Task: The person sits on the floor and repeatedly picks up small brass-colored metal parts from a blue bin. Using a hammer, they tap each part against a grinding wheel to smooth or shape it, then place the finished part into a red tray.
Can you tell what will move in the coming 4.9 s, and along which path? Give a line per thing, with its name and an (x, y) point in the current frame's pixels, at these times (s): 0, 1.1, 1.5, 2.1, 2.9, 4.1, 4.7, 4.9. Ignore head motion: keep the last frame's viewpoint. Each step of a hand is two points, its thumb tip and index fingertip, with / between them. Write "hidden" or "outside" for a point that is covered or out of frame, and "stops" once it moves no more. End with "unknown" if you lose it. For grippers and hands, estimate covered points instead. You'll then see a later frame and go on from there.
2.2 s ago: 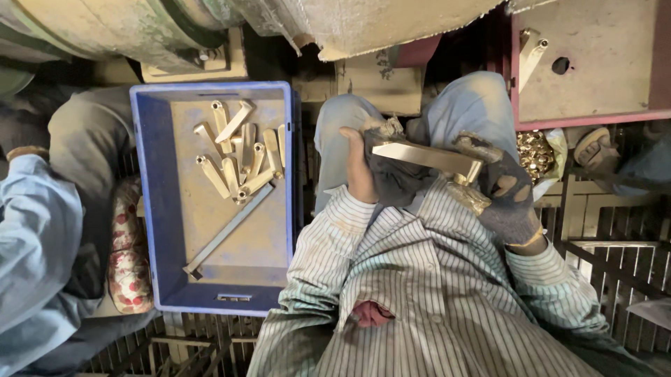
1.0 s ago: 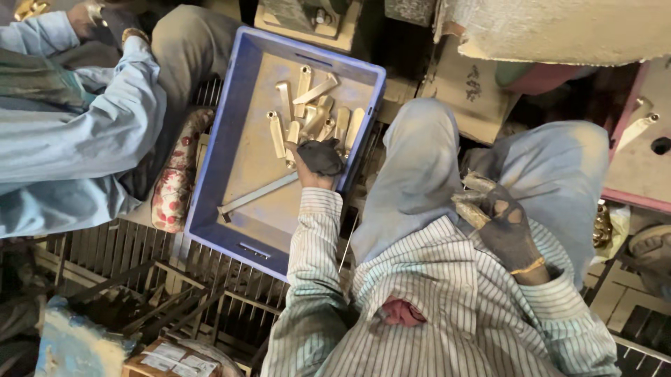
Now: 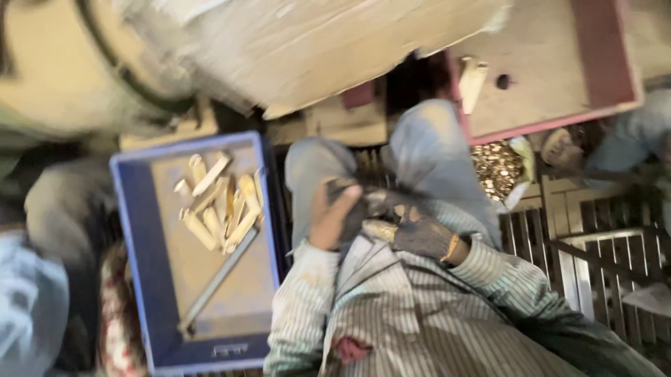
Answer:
brass lever handle: (475, 86) (475, 86) (480, 100) (477, 104) (370, 200) (374, 211) (371, 206) (357, 202)
left hand: (355, 191)/(351, 184) (289, 157)/(301, 153) (284, 161)/(297, 159) (277, 158)/(288, 159) (335, 173)/(357, 178) (313, 191)/(336, 183) (319, 188)/(334, 185) (309, 187)/(328, 184)
right hand: (374, 221)/(369, 200) (479, 75)/(484, 69) (480, 84)/(481, 69) (478, 98)/(487, 88) (389, 234)/(386, 213) (396, 235)/(397, 205) (395, 230)/(391, 204) (451, 185)/(458, 162)

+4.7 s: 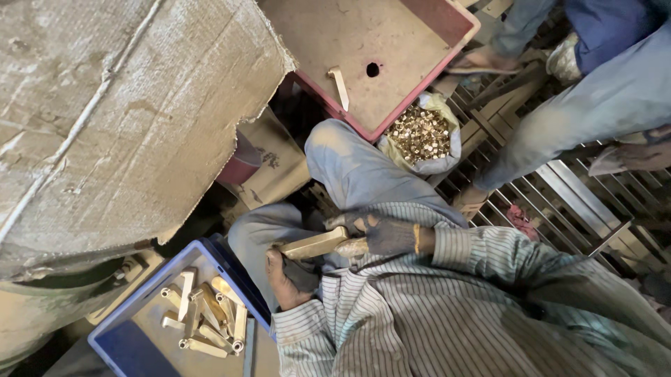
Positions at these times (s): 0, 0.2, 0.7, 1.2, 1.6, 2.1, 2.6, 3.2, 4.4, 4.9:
left hand: (268, 254)/(281, 242) (259, 258)/(277, 244) (260, 255)/(277, 242) (260, 253)/(279, 240) (257, 255)/(276, 241) stops
right hand: (344, 250)/(333, 228) (377, 178)/(368, 158) (449, 88)/(451, 78) (354, 193)/(342, 191) (336, 215)/(329, 203) (324, 247)/(315, 214) (399, 149)/(399, 135) (437, 125)/(441, 123) (411, 138)/(418, 130) (410, 167)/(413, 163)

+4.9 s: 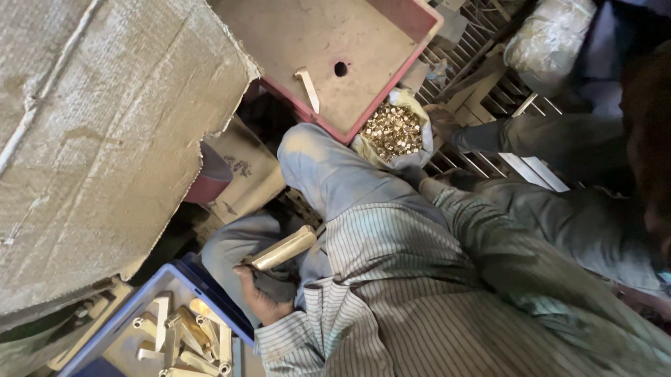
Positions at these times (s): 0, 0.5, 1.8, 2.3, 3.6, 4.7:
right hand: (386, 165)/(389, 161) (381, 168)/(383, 164) (319, 220)/(308, 204) (323, 210)/(316, 197) (319, 220)/(315, 210) (318, 219)/(312, 208)

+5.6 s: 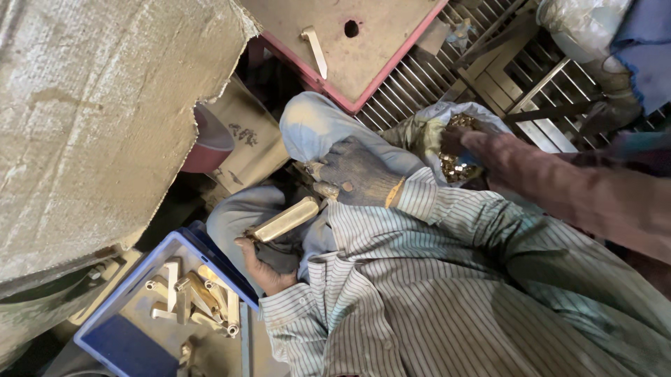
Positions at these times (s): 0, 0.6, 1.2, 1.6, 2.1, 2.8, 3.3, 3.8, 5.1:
brass lever handle: (285, 221) (284, 220) (282, 218) (283, 218) (282, 218) (308, 197) (310, 194) (281, 160) (274, 135)
left hand: (235, 243)/(255, 225) (235, 242)/(256, 226) (233, 241)/(254, 226) (234, 241)/(254, 226) (235, 242)/(255, 228) (255, 211)/(263, 199) (248, 192)/(272, 180) (237, 160)/(265, 146) (249, 143)/(258, 132)
right hand: (324, 188)/(321, 175) (324, 187)/(321, 174) (323, 190)/(320, 175) (323, 191)/(320, 175) (320, 190)/(316, 173) (335, 207)/(323, 173) (343, 211)/(333, 177) (305, 173)/(303, 142) (265, 148)/(264, 126)

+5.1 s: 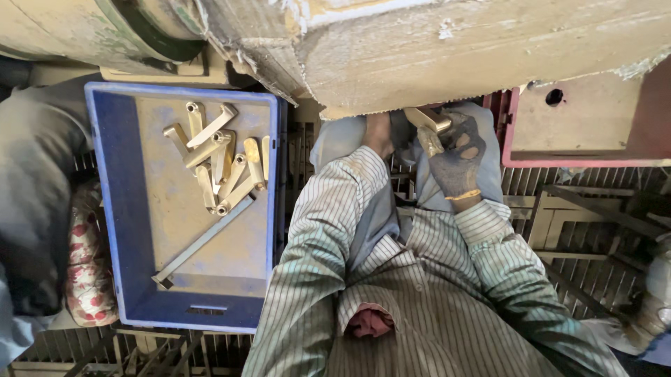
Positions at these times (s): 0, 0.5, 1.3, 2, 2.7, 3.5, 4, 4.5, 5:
brass lever handle: (423, 117) (425, 118) hidden hidden (421, 206) (428, 215) (432, 178) (416, 119) (414, 117)
left hand: (385, 93)/(396, 91) (391, 95)/(400, 94) (385, 110)/(393, 117) (377, 91)/(393, 97) (357, 167)/(394, 167) (365, 165)/(401, 164) (380, 123)/(408, 139) (383, 86)/(404, 90) (381, 99)/(391, 109)
right hand: (423, 129)/(444, 115) (419, 124)/(437, 112) (411, 121)/(429, 117) (413, 125)/(421, 115) (441, 233)/(468, 205) (446, 249)/(475, 219) (433, 219)/(459, 202) (412, 129)/(436, 120) (403, 120)/(414, 123)

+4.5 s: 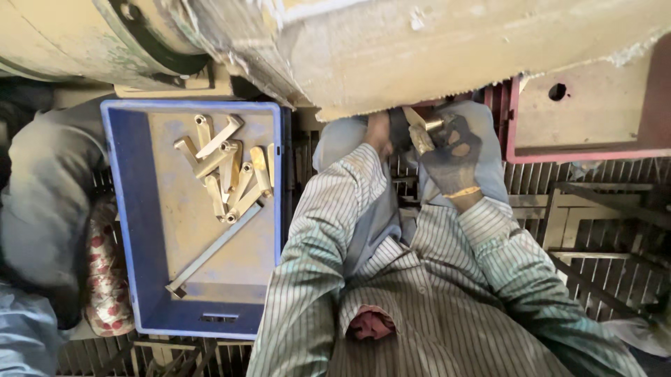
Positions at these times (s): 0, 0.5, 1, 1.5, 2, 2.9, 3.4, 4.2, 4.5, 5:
brass lever handle: (417, 119) (415, 117) (413, 114) (457, 217) (443, 233) (420, 122) (417, 117) stops
left hand: (384, 89)/(405, 92) (383, 102)/(394, 111) (381, 86)/(403, 91) (378, 163)/(404, 170) (413, 190)/(418, 193) (377, 84)/(399, 93) (375, 89)/(392, 91) (378, 93)/(389, 98) (380, 93)/(391, 95) (386, 94)/(397, 90)
right hand: (413, 129)/(436, 119) (404, 120)/(415, 123) (412, 121)/(431, 125) (506, 243)/(455, 230) (485, 272)/(444, 275) (417, 146)/(431, 138) (409, 138)/(427, 130) (407, 128)/(425, 120) (407, 127)/(428, 124) (404, 122)/(418, 115)

